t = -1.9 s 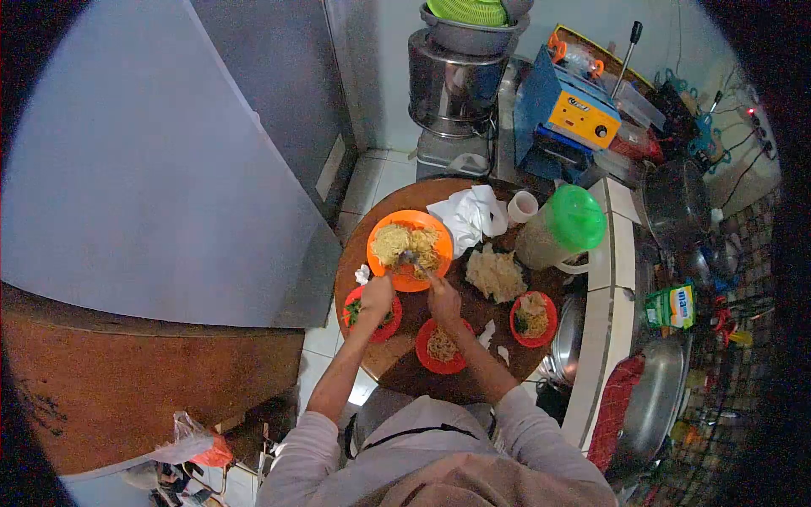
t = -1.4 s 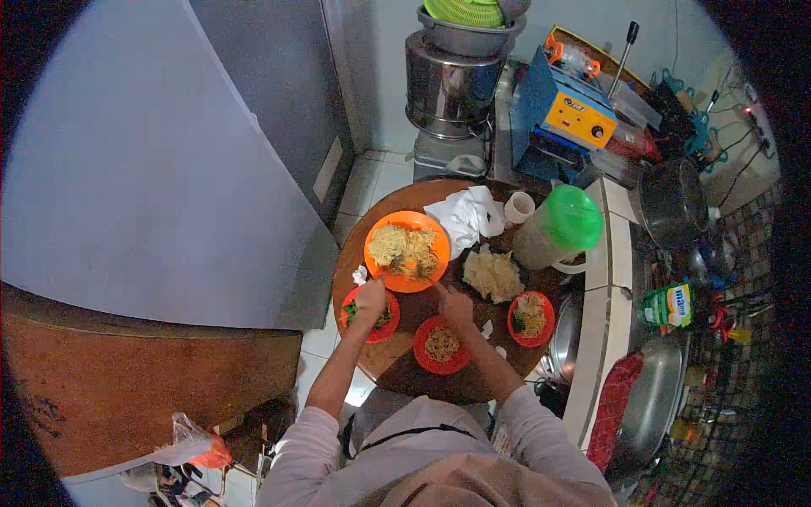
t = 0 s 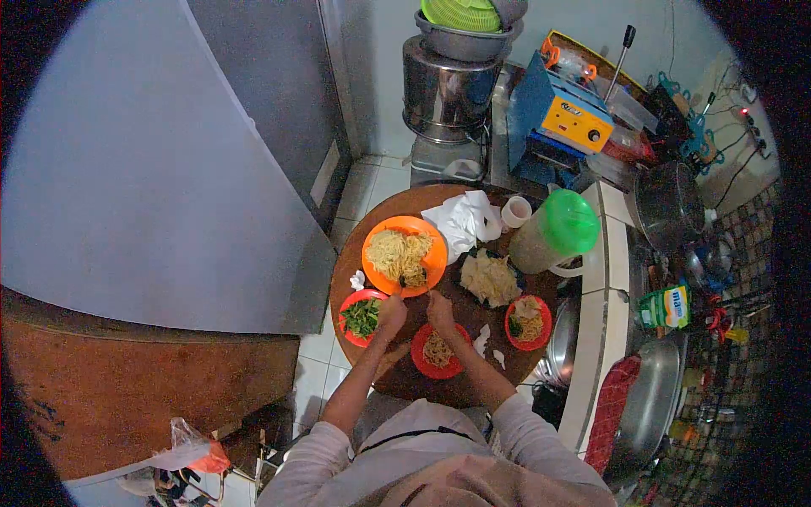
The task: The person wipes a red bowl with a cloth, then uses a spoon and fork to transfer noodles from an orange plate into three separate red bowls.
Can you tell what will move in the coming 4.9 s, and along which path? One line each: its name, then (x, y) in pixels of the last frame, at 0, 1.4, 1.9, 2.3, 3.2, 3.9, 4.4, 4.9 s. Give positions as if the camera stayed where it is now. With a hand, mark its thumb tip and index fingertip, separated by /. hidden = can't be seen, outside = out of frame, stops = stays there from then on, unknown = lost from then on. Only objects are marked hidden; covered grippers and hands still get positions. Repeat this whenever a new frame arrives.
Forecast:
metal spoon: (400, 286) (398, 273) (398, 259) (398, 262) (435, 356) (418, 360) (424, 359) (421, 352)
metal fork: (423, 286) (431, 275) (439, 259) (436, 263) (475, 355) (468, 366) (460, 364) (459, 368)
clump of yellow noodles: (413, 271) (414, 258) (415, 243) (415, 249) (459, 333) (443, 353) hidden hidden
left hand: (400, 301)/(397, 305) (400, 284)/(400, 277) (396, 274)/(397, 263) (395, 277)/(396, 267) (429, 369)/(430, 358) (409, 369)/(408, 365) (412, 376)/(412, 374) (408, 368)/(408, 365)
right hand: (428, 294)/(428, 300) (433, 280)/(429, 275) (451, 266)/(439, 267) (448, 271)/(440, 267) (487, 367)/(478, 363) (477, 378)/(478, 374) (472, 382)/(473, 374) (474, 386)/(473, 377)

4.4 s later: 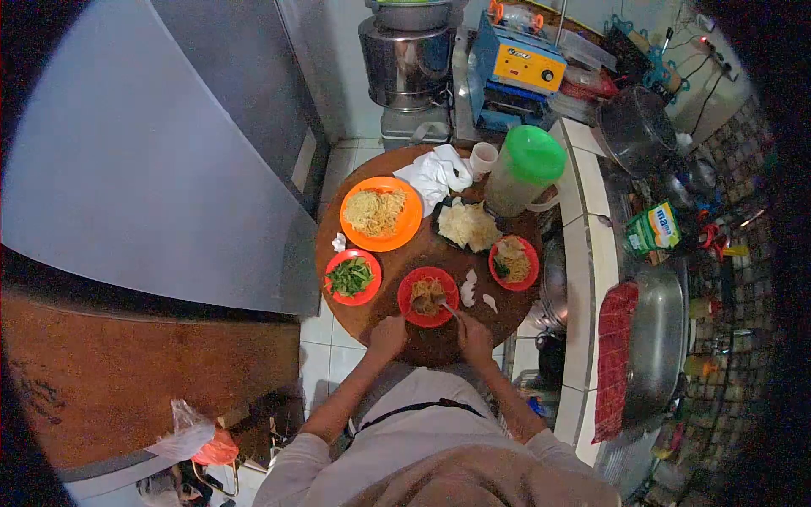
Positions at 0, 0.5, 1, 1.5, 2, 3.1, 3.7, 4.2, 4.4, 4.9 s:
left hand: (401, 325)/(401, 324) (396, 318)/(396, 315) (396, 319)/(395, 319) (397, 318)/(397, 317) (393, 318)/(395, 314) (396, 323)/(395, 324) (398, 311)/(396, 312) (403, 306)/(405, 303) (411, 312)/(410, 310) (408, 313)/(406, 315)
right hand: (461, 322)/(462, 315) (462, 324)/(461, 316) (470, 314)/(470, 309) (467, 316)/(467, 309) (466, 316)/(464, 307) (466, 316)/(464, 309) (455, 313)/(449, 302) (464, 304)/(463, 300) (461, 307)/(462, 306) (460, 309)/(461, 308)

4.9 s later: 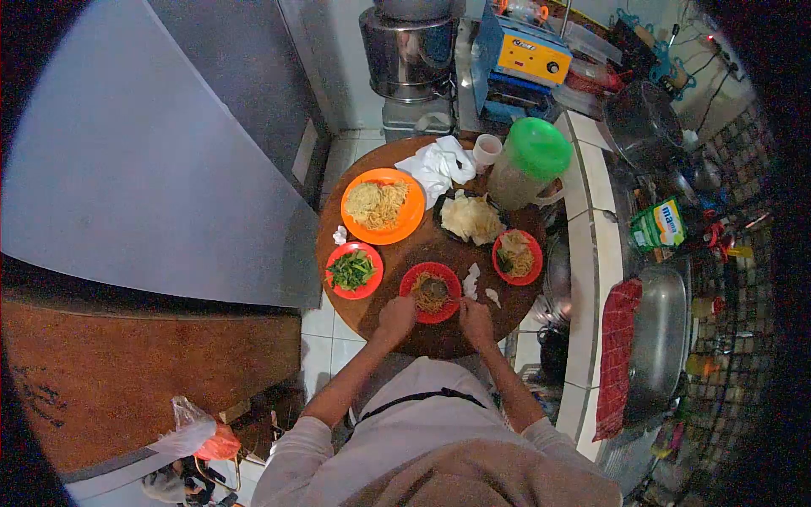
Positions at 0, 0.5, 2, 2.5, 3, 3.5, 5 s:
left hand: (410, 308)/(408, 310) (406, 310)/(404, 307) (400, 302)/(397, 305) (393, 315)/(395, 309) (397, 316)/(396, 316) (394, 302)/(395, 299) (399, 305)/(397, 306)
right hand: (463, 304)/(463, 303) (466, 305)/(466, 304) (472, 302)/(474, 302) (473, 303)/(476, 303) (461, 314)/(462, 312) (478, 298)/(481, 296) (461, 303)/(464, 303)

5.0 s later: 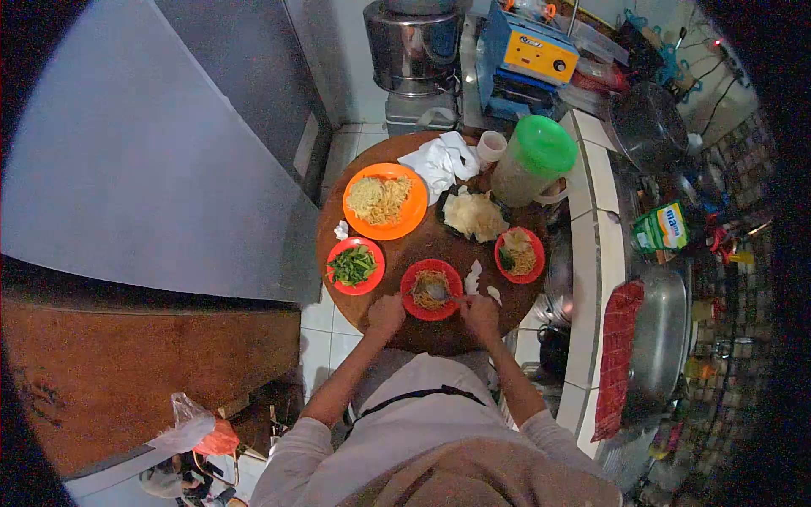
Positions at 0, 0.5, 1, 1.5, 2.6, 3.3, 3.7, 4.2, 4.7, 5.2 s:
metal spoon: (408, 293) (409, 294) (409, 301) (393, 287) (410, 296) (424, 301) stops
metal fork: (447, 295) (444, 288) (439, 297) (446, 291) (457, 297) (471, 297) (471, 292) (462, 285) stops
left hand: (401, 302)/(398, 303) (397, 307)/(397, 307) (397, 309)/(394, 310) (380, 303)/(376, 305) (399, 304)/(399, 304) (412, 313)/(412, 306) (407, 308)/(404, 307) stops
right hand: (464, 301)/(466, 301) (459, 296)/(463, 294) (455, 308)/(458, 305) (461, 296)/(465, 297) (479, 304)/(479, 300) (489, 300)/(489, 293) (490, 296)/(490, 291) (485, 294)/(485, 287) stops

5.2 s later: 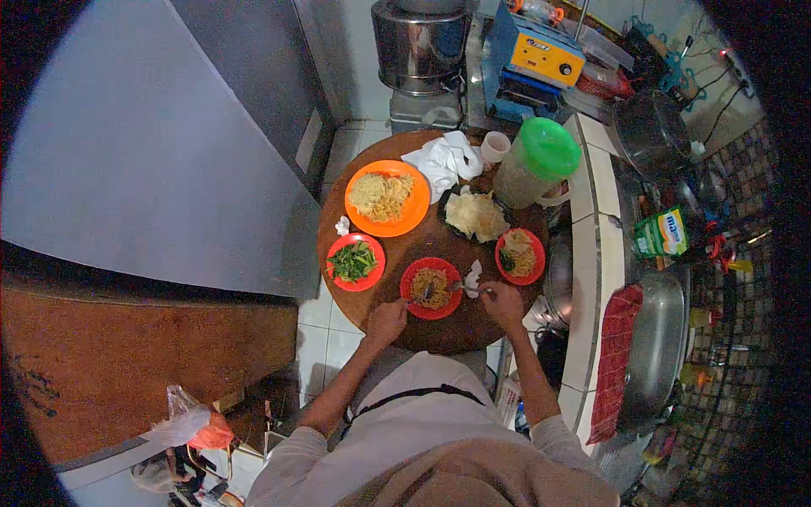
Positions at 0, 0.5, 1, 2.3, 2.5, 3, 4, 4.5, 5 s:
metal spoon: (421, 297) (422, 300) (417, 306) (409, 292) (406, 292) (406, 296) (397, 295) (398, 288) (406, 291)
metal fork: (464, 288) (467, 284) (462, 277) (461, 282) (461, 282) (454, 286) (439, 296) (438, 299) (458, 290)
left hand: (406, 306)/(404, 303) (407, 307)/(406, 304) (402, 314)/(400, 314) (395, 300)/(394, 298) (392, 300)/(391, 299) (392, 304)/(390, 304) (384, 304)/(382, 303) (382, 298)/(381, 299) (392, 299)/(390, 299)
right hand: (484, 294)/(484, 287) (488, 291)/(490, 289) (483, 283)/(486, 282) (478, 283)/(478, 279) (482, 284)/(482, 280) (477, 290)/(480, 288) (460, 298)/(464, 297) (455, 301)/(460, 301) (478, 294)/(482, 293)

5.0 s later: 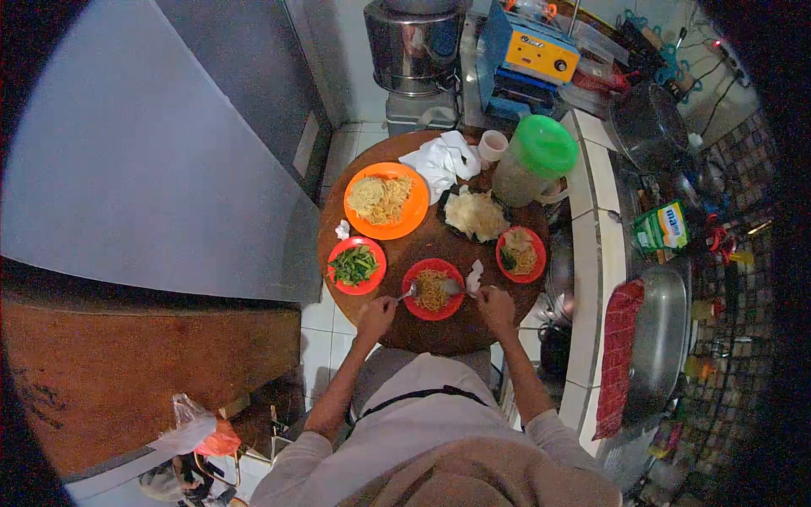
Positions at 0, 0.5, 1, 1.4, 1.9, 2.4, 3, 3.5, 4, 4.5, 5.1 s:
metal spoon: (408, 293) (388, 267) (367, 243) (367, 240) (376, 230) (372, 234) (369, 227) (364, 231) (368, 233) (376, 230) (373, 218)
metal fork: (460, 290) (459, 260) (406, 202) (407, 218) (417, 194) (404, 223) (405, 208) (401, 212) (416, 197) (403, 220) (403, 215)
left hand: (394, 302)/(392, 302) (372, 287)/(372, 283) (354, 263)/(353, 261) (356, 259)/(354, 257) (365, 251)/(363, 242) (360, 258)/(358, 256) (357, 247)/(356, 247) (353, 251)/(353, 251) (356, 254)/(354, 256) (372, 246)/(370, 247) (364, 240)/(360, 241)
right hand: (480, 294)/(483, 293) (478, 279)/(478, 274) (422, 213)/(420, 205) (434, 236)/(422, 222) (431, 210)/(429, 203) (412, 223)/(416, 225) (426, 212)/(420, 209) (419, 220)/(413, 212) (432, 213)/(425, 202) (418, 231)/(417, 227) (418, 215)/(414, 214)

